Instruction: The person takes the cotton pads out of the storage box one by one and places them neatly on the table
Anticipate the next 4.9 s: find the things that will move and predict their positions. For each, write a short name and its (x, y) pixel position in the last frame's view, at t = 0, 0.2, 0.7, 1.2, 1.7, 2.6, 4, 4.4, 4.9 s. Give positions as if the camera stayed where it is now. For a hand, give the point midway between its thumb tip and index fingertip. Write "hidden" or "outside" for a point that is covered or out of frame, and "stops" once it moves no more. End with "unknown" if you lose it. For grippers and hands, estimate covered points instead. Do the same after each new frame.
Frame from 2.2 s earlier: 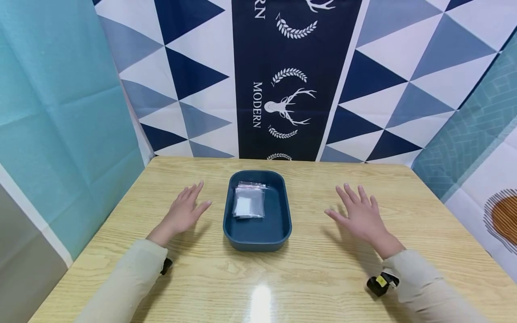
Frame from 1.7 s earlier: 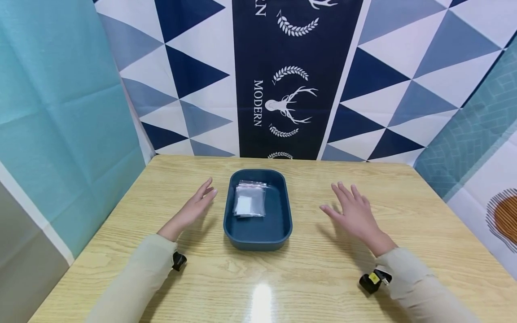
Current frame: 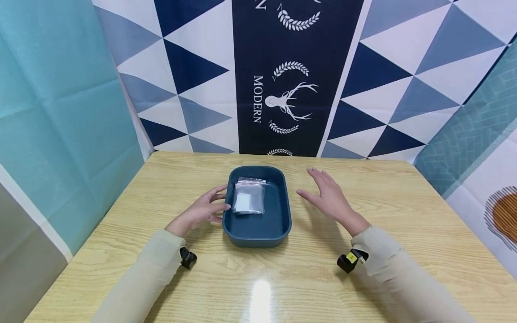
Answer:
right hand: (311, 180) (309, 178) (302, 173) (292, 170) unknown

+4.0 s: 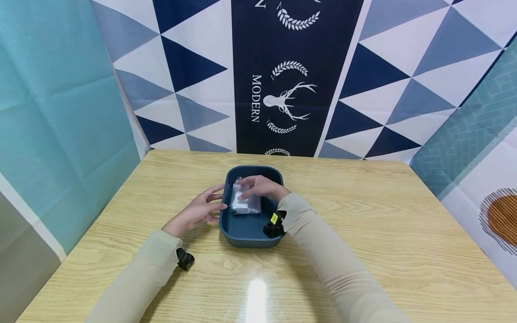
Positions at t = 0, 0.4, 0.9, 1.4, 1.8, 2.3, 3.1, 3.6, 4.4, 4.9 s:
white cotton pad in clear zip bag: (244, 200) (245, 198) (245, 198) (246, 194) (247, 189) (253, 187) (264, 191) (280, 191) (304, 189) (304, 193)
right hand: (246, 191) (247, 199) (249, 200) (249, 195) (250, 192) (255, 188) (267, 192) (283, 192) (307, 189) (310, 194)

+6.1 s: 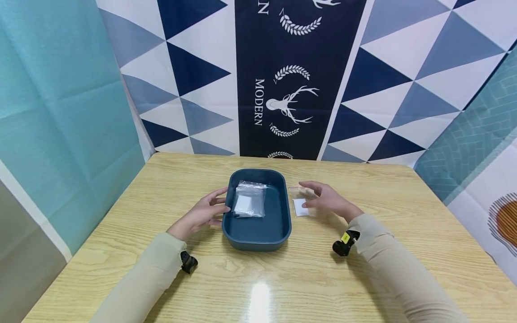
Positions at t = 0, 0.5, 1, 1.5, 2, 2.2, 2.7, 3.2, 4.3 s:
right hand: (309, 194) (307, 182) (297, 176) (285, 170) (274, 168) (268, 167) (263, 163) (253, 176) (251, 203)

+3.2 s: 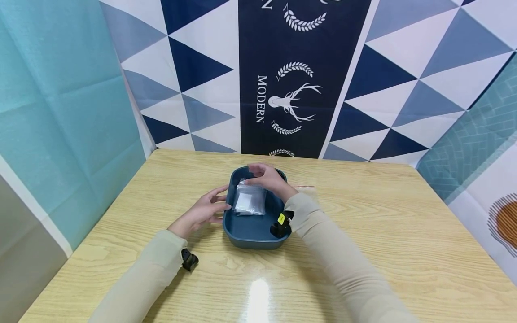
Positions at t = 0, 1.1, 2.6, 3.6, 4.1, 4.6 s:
white cotton pad in clear zip bag: (249, 200) (247, 200) (250, 183) (269, 176) (283, 184) (299, 184)
right hand: (254, 174) (252, 201) (256, 184) (275, 176) (291, 184) (305, 185)

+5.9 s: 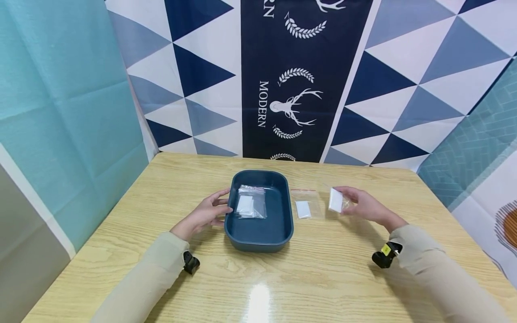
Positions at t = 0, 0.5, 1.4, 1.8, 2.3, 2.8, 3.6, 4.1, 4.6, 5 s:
right hand: (345, 200) (342, 211) (342, 202) (334, 192) (321, 184) (310, 177) (290, 165) (279, 160) (268, 161) (260, 165)

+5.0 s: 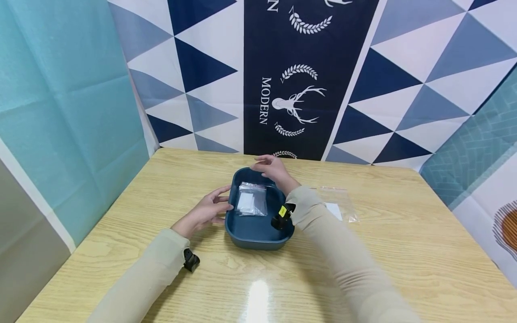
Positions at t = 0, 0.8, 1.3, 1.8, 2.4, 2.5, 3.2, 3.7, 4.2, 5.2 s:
white cotton pad in clear zip bag: (251, 200) (251, 200) (248, 200) (249, 199) (249, 195) (250, 192) (253, 184) (258, 186) (268, 192) (312, 196)
right hand: (261, 163) (252, 186) (251, 199) (253, 200) (253, 195) (254, 193) (257, 184) (262, 187) (272, 192) (316, 196)

